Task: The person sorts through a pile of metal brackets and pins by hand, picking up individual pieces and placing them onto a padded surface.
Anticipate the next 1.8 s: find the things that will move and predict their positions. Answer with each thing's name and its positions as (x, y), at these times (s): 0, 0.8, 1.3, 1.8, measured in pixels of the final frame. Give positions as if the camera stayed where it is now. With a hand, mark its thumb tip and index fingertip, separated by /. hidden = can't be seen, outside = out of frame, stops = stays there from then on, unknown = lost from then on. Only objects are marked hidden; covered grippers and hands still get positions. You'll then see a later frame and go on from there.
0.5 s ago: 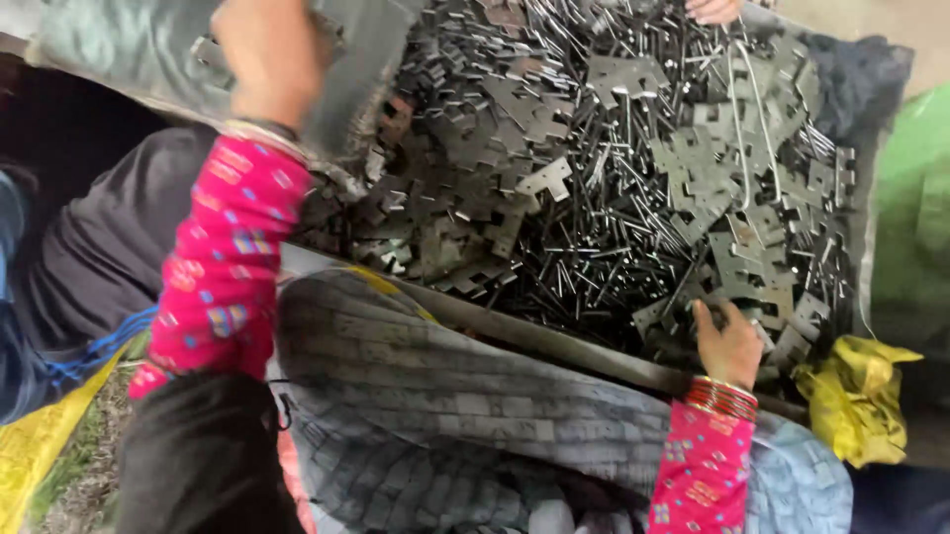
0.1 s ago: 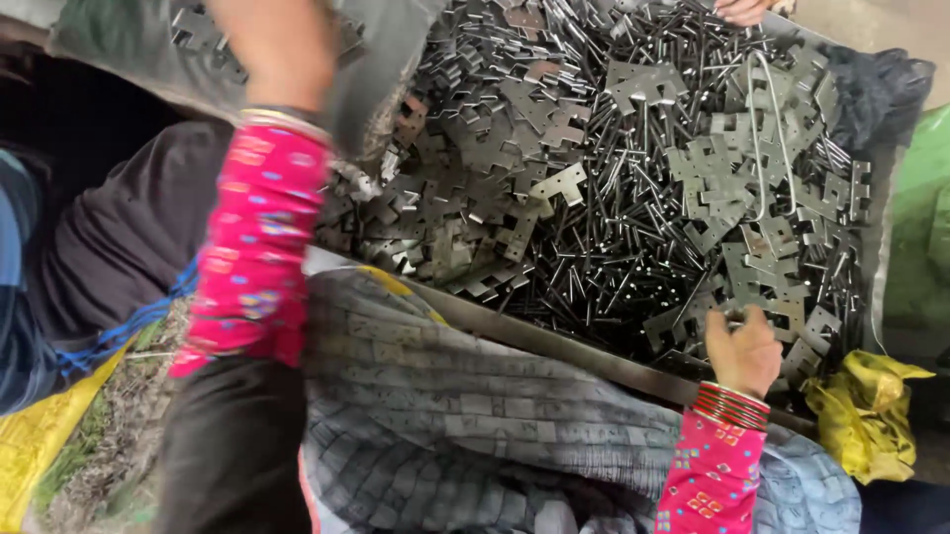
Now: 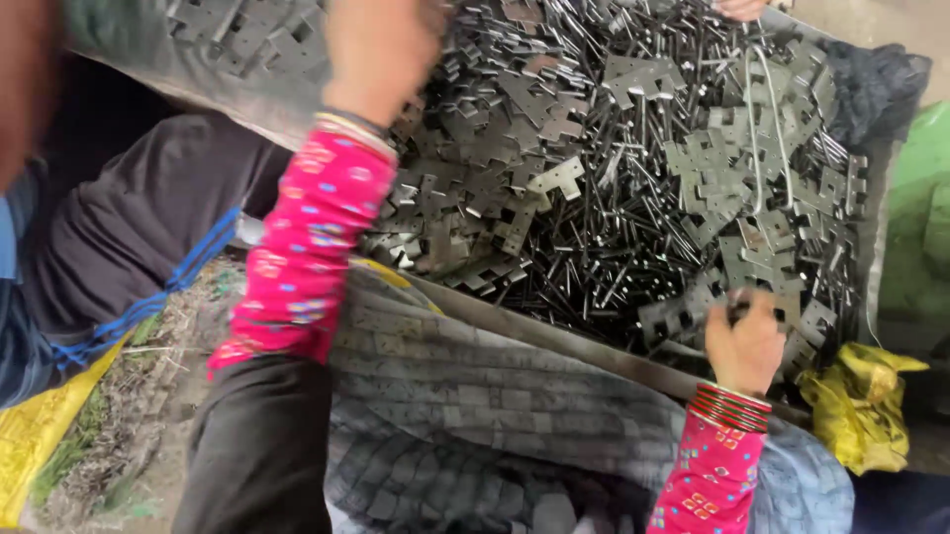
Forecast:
flat notched metal hinge plate: (750, 304) (596, 286) (570, 287) (642, 280)
shiny metal hinge leaf: (557, 179) (572, 177) (605, 202) (601, 163)
dull metal hinge leaf: hidden (546, 214) (570, 226) (575, 196)
left hand: (428, 21)/(414, 20) (559, 212)/(542, 197) (608, 187)/(597, 200) (602, 167)/(604, 166)
right hand: (721, 301)/(743, 297) (585, 290)/(597, 281) (558, 303)/(581, 292) (625, 284)/(622, 277)

